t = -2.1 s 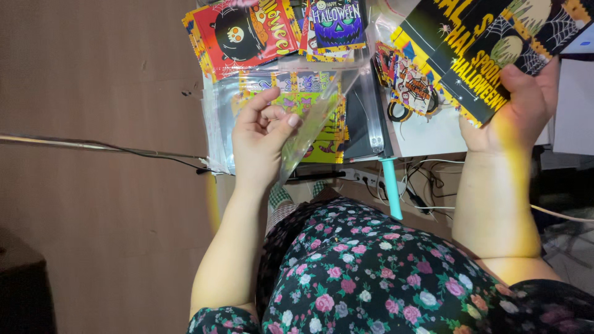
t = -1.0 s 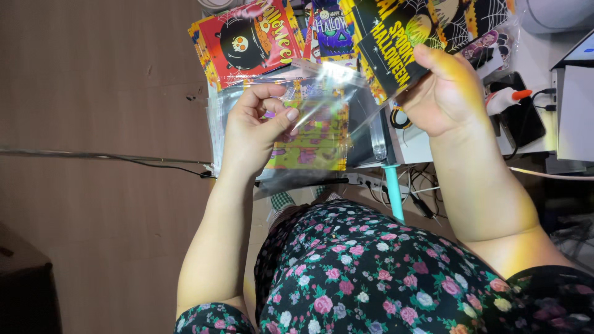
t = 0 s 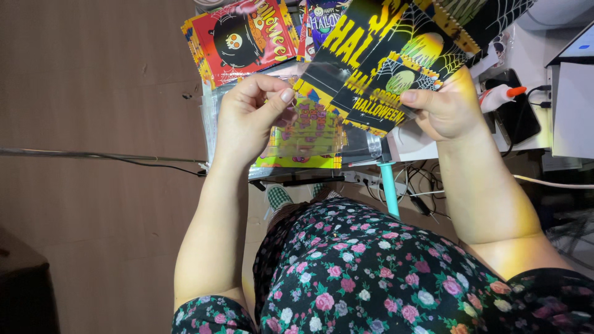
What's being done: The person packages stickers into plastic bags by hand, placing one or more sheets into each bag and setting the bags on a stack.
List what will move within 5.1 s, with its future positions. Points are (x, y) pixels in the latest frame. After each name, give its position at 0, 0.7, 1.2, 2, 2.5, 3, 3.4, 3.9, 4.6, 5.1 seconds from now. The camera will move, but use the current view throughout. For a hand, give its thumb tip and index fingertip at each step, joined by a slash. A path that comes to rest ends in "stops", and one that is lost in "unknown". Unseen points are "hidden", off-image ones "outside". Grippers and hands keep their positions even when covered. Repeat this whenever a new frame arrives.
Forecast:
black Spooky Halloween sticker sheets: (390, 58) (370, 71) (353, 116) (327, 100) (353, 110) (353, 111) (330, 98) (313, 105) (299, 94) (365, 121)
clear plastic bag: (320, 121) (314, 110) (260, 53) (300, 80) (269, 88) (287, 72) (309, 84) (315, 105) (308, 101) (375, 123)
left hand: (290, 93)/(287, 94) (305, 75)/(306, 69) (348, 49)/(354, 44) (326, 123)/(296, 112) (290, 108)/(244, 95) (301, 113)/(258, 105) (320, 140)/(300, 132) (302, 118)/(284, 117) (323, 119)/(312, 119) (318, 134)/(310, 106)
right hand: (402, 94)/(405, 54) (425, 77)/(438, 43) (368, 127)/(364, 108) (355, 127)/(351, 106) (373, 131)/(371, 113) (367, 141)/(363, 122) (366, 124)/(364, 113) (357, 113)/(361, 115) (365, 106)/(369, 103) (462, 93)/(451, 69)

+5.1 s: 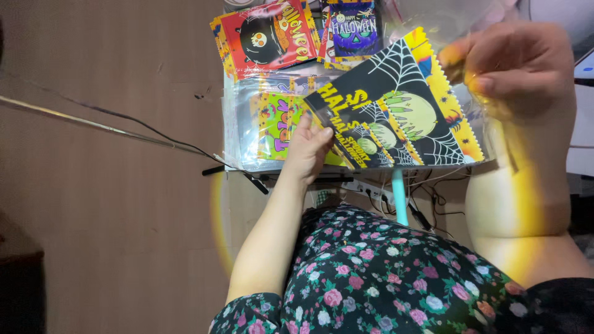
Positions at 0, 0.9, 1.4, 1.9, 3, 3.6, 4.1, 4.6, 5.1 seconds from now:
black Spooky Halloween sticker sheets: (392, 107) (302, 104) (306, 111) (309, 101) stops
clear plastic bag: (404, 107) (292, 95) (297, 112) (300, 103) stops
clear plastic bag: hidden hidden outside (437, 3) (385, 105) (341, 115) (330, 125) (319, 117) (299, 126)
left hand: (332, 131)/(324, 105) (359, 191)/(355, 178) (343, 158)/(333, 121) (348, 151)/(335, 114) (334, 132)/(329, 91) (304, 132)/(286, 83) (296, 117)/(295, 97) (303, 116)/(316, 94) (338, 165)/(335, 152)
right hand: (482, 92)/(470, 70) (350, 115)/(335, 95) (354, 85)/(348, 75) (420, 58)/(429, 36) (426, 93)/(419, 104) (388, 104)/(386, 103) (387, 110)/(386, 109) (366, 113)/(364, 114) (389, 105)/(379, 97)

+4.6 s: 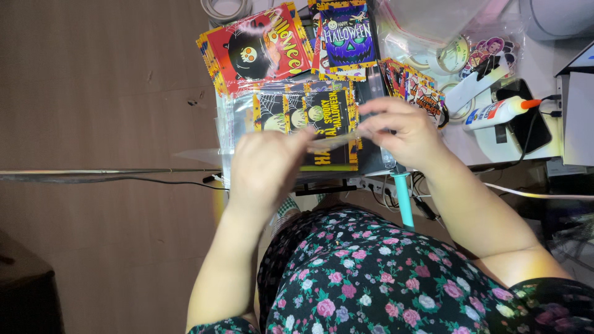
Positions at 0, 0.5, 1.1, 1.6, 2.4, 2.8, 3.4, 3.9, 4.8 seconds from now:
clear plastic bag: (316, 148) (296, 145) (300, 140) hidden hidden hidden hidden hidden hidden
small red cauldron sticker sheet: hidden hidden hidden (391, 82) (338, 90) (338, 98) (336, 104) (345, 102) (402, 93)
small assorted Halloween sticker sheets: (411, 85) (411, 85) (416, 71) (442, 58) (429, 61) (425, 64) (448, 47) (448, 47) (428, 77)
left hand: (299, 148)/(312, 129) (338, 180)/(334, 167) (354, 169)/(350, 153) (415, 96)/(393, 96) (340, 110)/(328, 100) (335, 117)/(325, 110) (339, 117)/(327, 113) (347, 118)/(336, 113) (414, 114)/(404, 92)
right hand: (364, 131)/(363, 133) (386, 113)/(376, 106) (398, 104)/(404, 83) (415, 109)/(412, 105) (399, 114)/(391, 99) (381, 69)/(390, 71) (382, 81)/(387, 68) (452, 52)/(450, 41) (406, 102)/(423, 81)

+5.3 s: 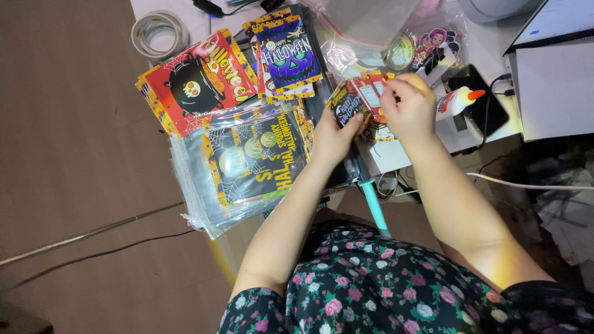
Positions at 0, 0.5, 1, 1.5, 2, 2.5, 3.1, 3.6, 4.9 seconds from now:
small red cauldron sticker sheet: (345, 109) (332, 100) (308, 113) (306, 67) (310, 52) (299, 88) (325, 103) (327, 97) (302, 163)
medium red cauldron sticker sheet: hidden hidden hidden (260, 58) (218, 51) (272, 83) (301, 96) (303, 93) (296, 160)
large red cauldron sticker sheet: (201, 83) (201, 83) (201, 83) (201, 83) (201, 83) (201, 83) (212, 82) (197, 75) (292, 153)
left hand: (362, 115)/(342, 107) (344, 122)/(326, 96) (290, 101)/(285, 94) (265, 70)/(257, 61) (200, 85)/(189, 70) (198, 91)/(177, 77) (195, 92)/(167, 66) (157, 59)/(154, 61) (271, 178)/(253, 164)
right hand: (389, 85)/(386, 83) (341, 119)/(339, 112) (312, 113)/(311, 93) (305, 71)/(311, 62) (315, 51)/(318, 43) (300, 87)/(304, 76) (327, 107)/(333, 92) (330, 102)/(335, 87) (299, 151)/(307, 129)

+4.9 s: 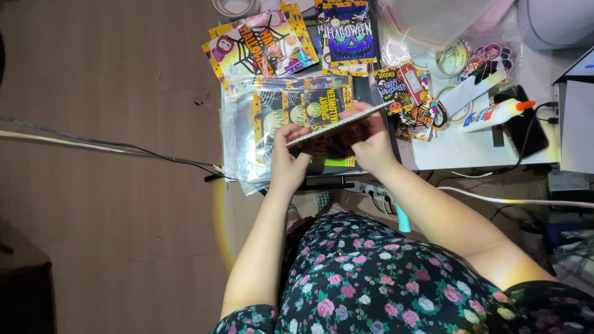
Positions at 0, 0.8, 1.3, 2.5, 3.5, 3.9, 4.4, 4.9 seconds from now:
clear plastic bag: hidden hidden hidden (309, 147) (345, 158) (342, 147) (313, 105) (291, 111)
small red cauldron sticker sheet: (343, 137) (343, 126) (363, 111) (429, 105) (471, 66) (406, 54) (453, 38) (439, 125)
medium red cauldron sticker sheet: (339, 133) (338, 123) (358, 95) (441, 82) (485, 49) (401, 39) (467, 29) (430, 100)
large red cauldron sticker sheet: (337, 126) (338, 118) (375, 72) (472, 61) (503, 39) (388, 34) (485, 26) (427, 79)
left hand: (312, 145)/(298, 127) (296, 141)/(294, 134) (343, 131)/(334, 118) (356, 183)/(358, 169) (337, 162)/(330, 154) (317, 132)/(301, 125) (289, 112)/(264, 102) (320, 138)/(320, 130)
right hand: (342, 127)/(355, 106) (364, 120)/(392, 76) (360, 131)/(365, 107) (438, 107)/(455, 85) (485, 67)/(511, 30) (415, 61)/(420, 36) (465, 41)/(487, 14) (445, 120)/(440, 91)

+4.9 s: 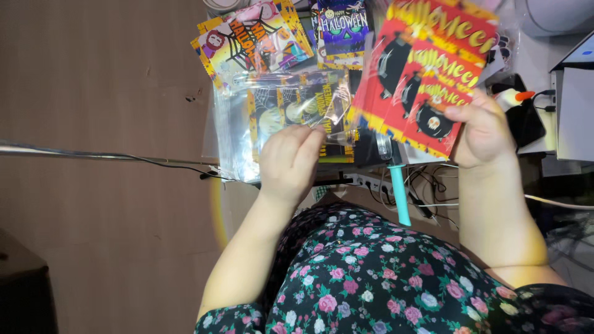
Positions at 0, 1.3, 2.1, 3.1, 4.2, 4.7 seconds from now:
clear plastic bag: (288, 107) (338, 127) (353, 135) (301, 84) (292, 87) (284, 81)
small red cauldron sticker sheet: (438, 116) (373, 124) (369, 129) (353, 119) (323, 121) (321, 118)
medium red cauldron sticker sheet: (429, 91) (374, 108) (375, 115) (369, 104) (341, 116) (340, 114)
large red cauldron sticker sheet: (425, 70) (379, 97) (383, 103) (402, 93) (354, 115) (355, 109)
left hand: (318, 134)/(318, 126) (356, 161)/(364, 140) (370, 173)/(381, 135) (323, 123)/(315, 115) (303, 124)/(282, 115) (300, 123)/(284, 113)
right hand: (444, 112)/(438, 81) (379, 121)/(381, 116) (373, 128)/(368, 129) (409, 125)/(385, 111) (374, 138)/(378, 113) (377, 137)/(382, 109)

